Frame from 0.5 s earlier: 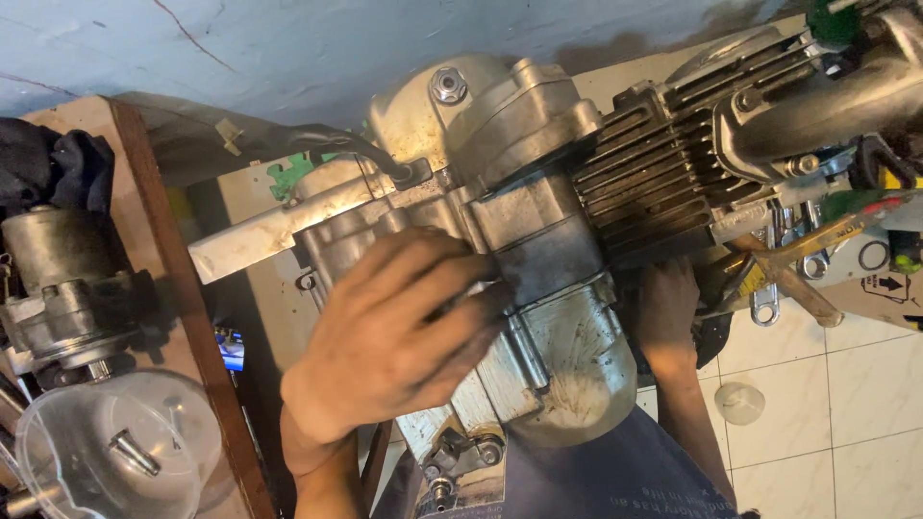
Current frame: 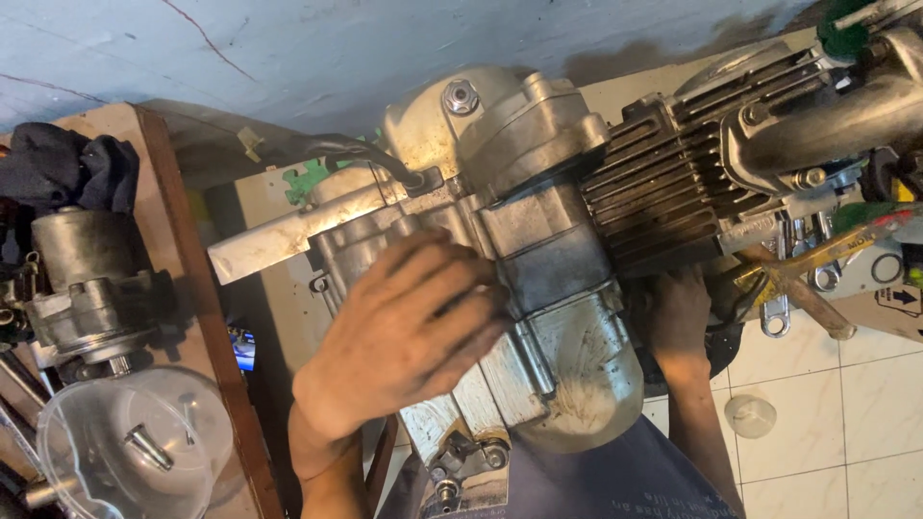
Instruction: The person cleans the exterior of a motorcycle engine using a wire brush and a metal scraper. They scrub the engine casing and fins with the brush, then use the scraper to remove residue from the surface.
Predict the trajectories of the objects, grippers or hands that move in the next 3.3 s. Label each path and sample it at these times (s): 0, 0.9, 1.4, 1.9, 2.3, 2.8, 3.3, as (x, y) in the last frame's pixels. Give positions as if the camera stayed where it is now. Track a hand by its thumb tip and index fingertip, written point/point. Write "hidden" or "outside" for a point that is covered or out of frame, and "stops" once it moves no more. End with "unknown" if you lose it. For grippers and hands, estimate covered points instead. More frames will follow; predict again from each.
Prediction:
black plastic pan: (712, 339) (713, 340) (705, 339) (708, 340) (700, 340) (665, 356) (665, 356)
left hand: (499, 330)/(498, 300) (446, 280)/(435, 254) (460, 295)/(450, 271) (520, 413)/(538, 358) (528, 415)/(544, 367) (523, 409)/(535, 357) (512, 392)/(527, 344)
right hand: (638, 289)/(643, 264) (633, 285)/(626, 265) (638, 286)/(633, 276) (637, 293)/(642, 298) (620, 281)/(617, 269) (696, 278)/(708, 254) (645, 256)/(674, 235)

